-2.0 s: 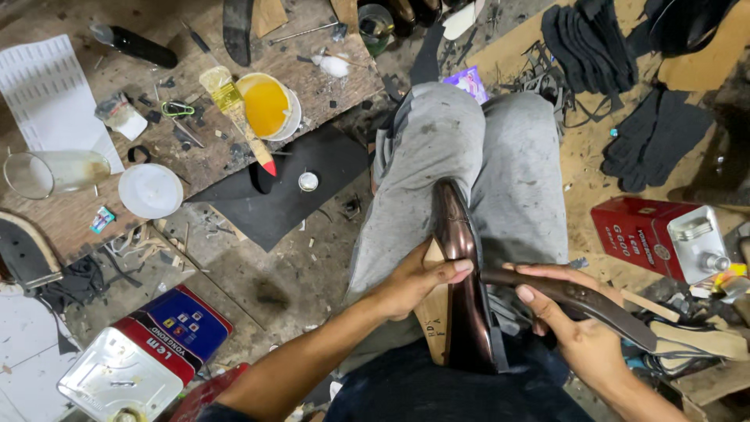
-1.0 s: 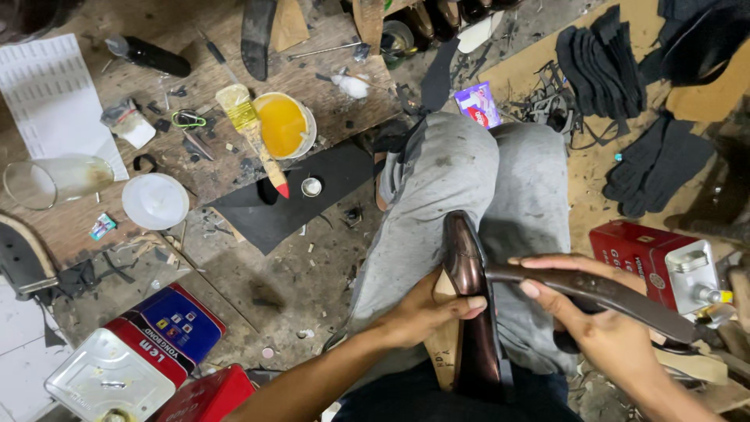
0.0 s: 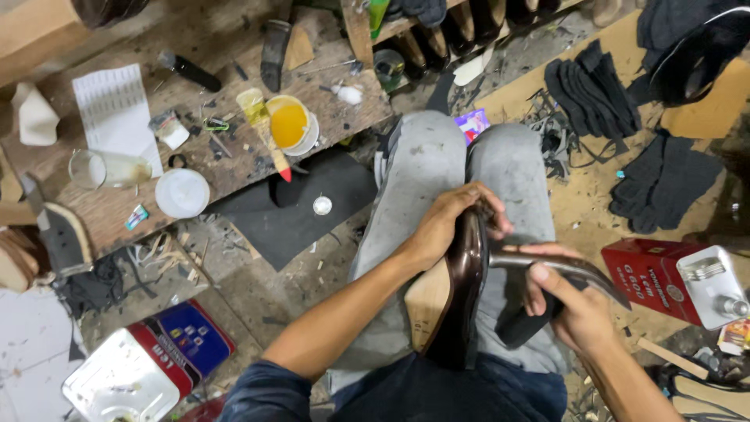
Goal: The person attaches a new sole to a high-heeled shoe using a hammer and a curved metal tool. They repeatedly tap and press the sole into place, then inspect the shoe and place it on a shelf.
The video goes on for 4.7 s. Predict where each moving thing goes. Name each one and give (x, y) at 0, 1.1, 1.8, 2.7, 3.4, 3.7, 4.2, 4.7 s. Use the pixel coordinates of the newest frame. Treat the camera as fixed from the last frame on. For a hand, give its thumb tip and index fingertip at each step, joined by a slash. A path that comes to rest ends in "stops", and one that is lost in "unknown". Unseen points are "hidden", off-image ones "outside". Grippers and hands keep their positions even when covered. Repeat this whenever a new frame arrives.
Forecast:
glossy brown shoe on a wooden last: (457, 287) (464, 282) (460, 284) (533, 248) (459, 217) (462, 217) (464, 250) (479, 250)
curved metal hammer with black handle: (560, 270) (578, 251) (554, 165) (654, 346) (641, 337) (652, 326) (567, 338) (607, 383)
left hand: (471, 185)/(500, 208) (472, 186)/(501, 224) (473, 181)/(495, 219) (563, 171)/(583, 206) (563, 217)/(576, 243) (555, 230)/(567, 249) (463, 251)/(454, 224) (492, 264)/(479, 246)
right hand: (540, 271)/(524, 253) (527, 252)/(527, 236) (510, 207)/(500, 195) (599, 320)/(607, 286) (572, 317)/(574, 286) (559, 308)/(566, 278) (535, 343)/(524, 314) (560, 364)/(559, 337)

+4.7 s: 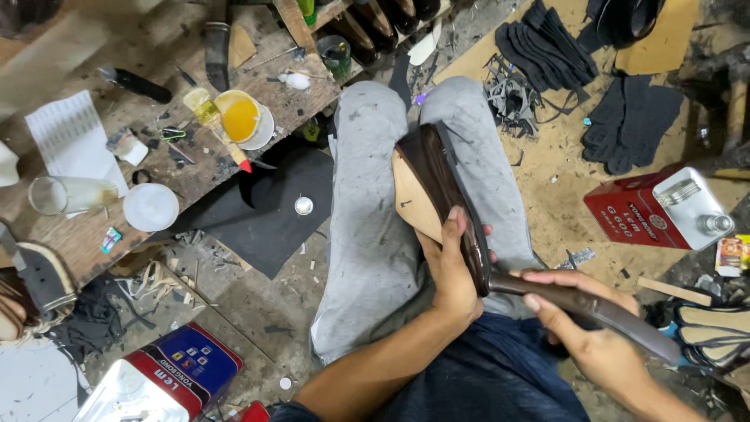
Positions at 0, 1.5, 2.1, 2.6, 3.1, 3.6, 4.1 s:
glossy brown shoe on a wooden last: (443, 205) (449, 206) (448, 203) (449, 238) (438, 240) (439, 232) (444, 236)
curved metal hammer with black handle: (584, 306) (568, 247) (549, 192) (538, 219) (534, 215) (546, 200) (536, 225)
left hand: (455, 215)/(444, 203) (470, 241)/(425, 220) (467, 238)/(430, 205) (435, 241)/(414, 206) (441, 183)/(446, 170) (446, 174)/(449, 165) (449, 176)/(453, 166)
right hand: (537, 298)/(534, 274) (519, 251)/(521, 239) (499, 198)/(502, 191) (526, 214)/(504, 212) (521, 211)/(502, 204) (510, 204)/(503, 195) (506, 226)/(505, 212)

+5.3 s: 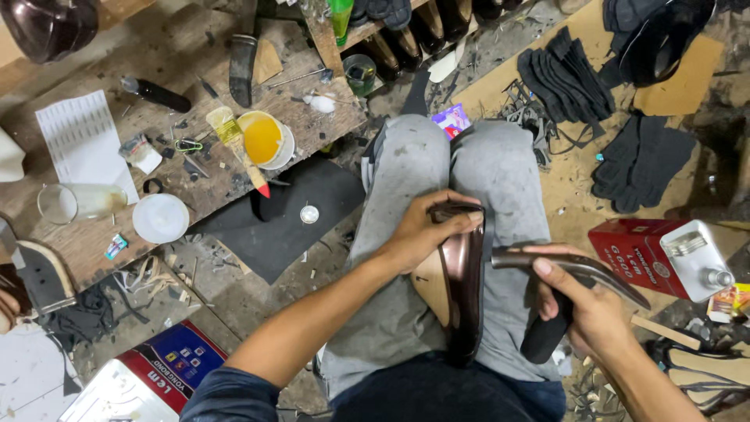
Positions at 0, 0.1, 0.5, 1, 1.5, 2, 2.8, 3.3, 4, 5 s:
glossy brown shoe on a wooden last: (458, 279) (458, 281) (460, 277) (456, 278) (457, 280) (456, 282) (460, 280) (496, 74) (485, 126) (421, 235)
curved metal hammer with black handle: (570, 267) (573, 270) (593, 275) (568, 275) (574, 277) (573, 278) (589, 275) (492, 402) (492, 402) (500, 354)
left hand: (471, 221)/(477, 208) (473, 220)/(477, 208) (478, 225)/(480, 213) (465, 215)/(474, 203) (466, 219)/(478, 206) (468, 232)/(479, 220) (453, 291)/(454, 244) (442, 83)/(449, 14) (469, 136)/(463, 58) (407, 241)/(407, 202)
right hand: (544, 268)/(529, 254) (530, 269)/(520, 256) (528, 270)/(525, 254) (545, 278)/(528, 257) (558, 274)/(539, 254) (541, 265)/(527, 246) (558, 273)/(551, 244) outside (613, 31)/(562, 50) (513, 369)/(495, 340)

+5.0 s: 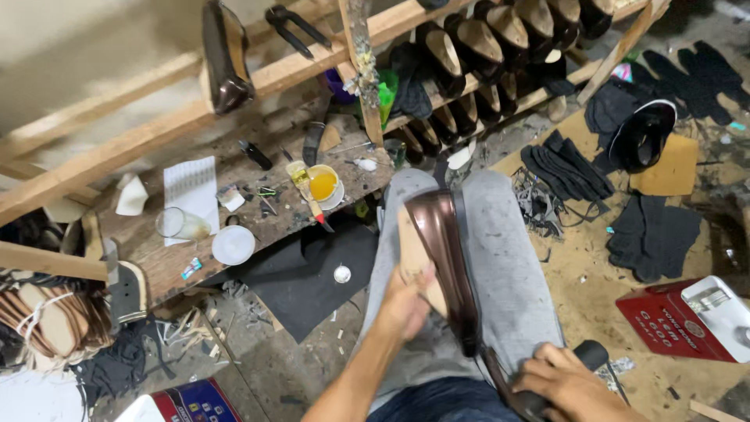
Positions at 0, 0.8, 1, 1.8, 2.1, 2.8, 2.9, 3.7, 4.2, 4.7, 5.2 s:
glossy brown shoe on a wooden last: (443, 264) (467, 301) (467, 292) (466, 261) (470, 236) (471, 242) (471, 235) (471, 243) (471, 250) (474, 285) (477, 286)
curved metal hammer with black handle: (527, 399) (551, 273) (569, 289) (565, 259) (565, 271) (587, 269) (572, 254) (555, 285) (582, 286) (580, 332) (577, 337)
left hand: (432, 264)/(431, 239) (474, 264)/(479, 258) (476, 263)/(482, 256) (461, 227)/(467, 233) (476, 215)/(476, 217) (474, 237)/(470, 235) (470, 222)/(468, 224) (470, 241)/(466, 241) (477, 266)/(473, 260) (470, 303)/(474, 294) (483, 316)/(476, 301)
right hand: outside/(523, 391) (542, 282)/(527, 270) (542, 298)/(529, 292) (549, 268)/(528, 254) (557, 278)/(534, 257) (543, 291)/(528, 269) (541, 271)/(522, 251) (553, 296)/(525, 278) (540, 308)/(530, 293) (562, 340)/(536, 336) (544, 339)/(532, 333)

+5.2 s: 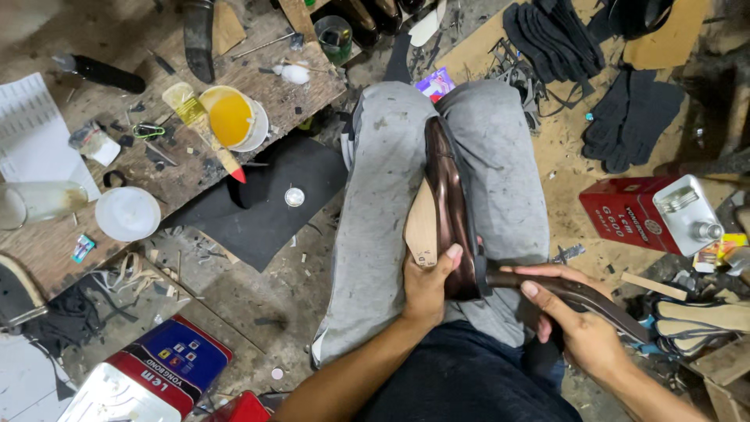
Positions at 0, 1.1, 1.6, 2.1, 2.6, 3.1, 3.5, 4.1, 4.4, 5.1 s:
glossy brown shoe on a wooden last: (449, 213) (460, 228) (462, 226) (440, 216) (428, 213) (394, 162) (426, 188) (444, 158) (497, 179) (428, 155)
curved metal hammer with black handle: (567, 293) (549, 211) (542, 147) (534, 200) (529, 221) (540, 313) (481, 336) stops
left hand: (455, 248)/(448, 230) (472, 266)/(458, 247) (470, 259)/(459, 240) (446, 247)/(436, 225) (440, 242)/(437, 221) (385, 211)/(373, 173) (369, 190)/(385, 138) (449, 230)/(413, 101) (541, 252)/(556, 124) (375, 161)/(356, 119)
right hand: (525, 284)/(511, 271) (513, 212)/(513, 198) (488, 170)/(484, 151) (474, 195)/(469, 176) (488, 217)/(484, 202) (482, 333)/(452, 304) (502, 190)/(500, 120) (480, 181)/(488, 119) (480, 194)/(493, 122) (482, 142)/(465, 93)

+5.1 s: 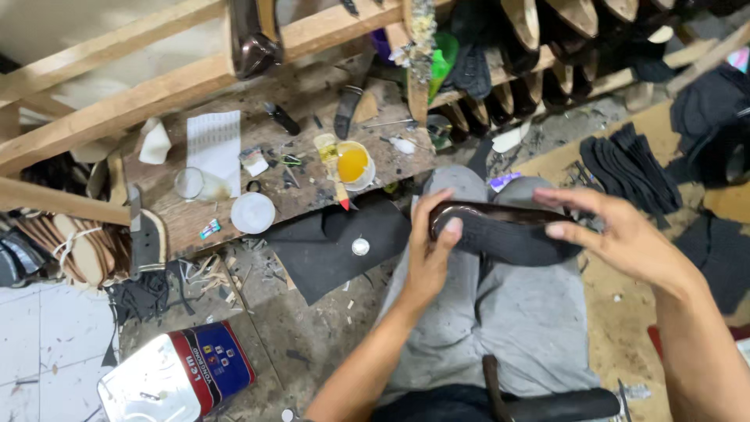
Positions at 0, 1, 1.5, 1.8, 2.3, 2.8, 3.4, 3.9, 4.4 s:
glossy brown shoe on a wooden last: (502, 231) (482, 232) (477, 240) (499, 296) (524, 294) (492, 217) (498, 233) (494, 260) (494, 260)
thin metal rod: (389, 123) (389, 123) (386, 120) (384, 118) (380, 114) (584, 238) (556, 255) (529, 228) (520, 223)
left hand: (459, 223)/(451, 191) (430, 249)/(426, 221) (420, 242)/(431, 230) (478, 324)/(478, 273) (504, 331)/(508, 284) (487, 231)/(483, 217) (495, 247)/(490, 232) (487, 267)/(486, 259) (489, 268)/(485, 259)
right hand: (550, 233)/(541, 193) (392, 135)/(385, 128) (383, 129)/(372, 118) (378, 122)/(372, 117) (387, 129)/(373, 122) (586, 249)/(586, 226) (561, 266)/(564, 252) (537, 232)/(538, 225) (536, 228)/(532, 220)

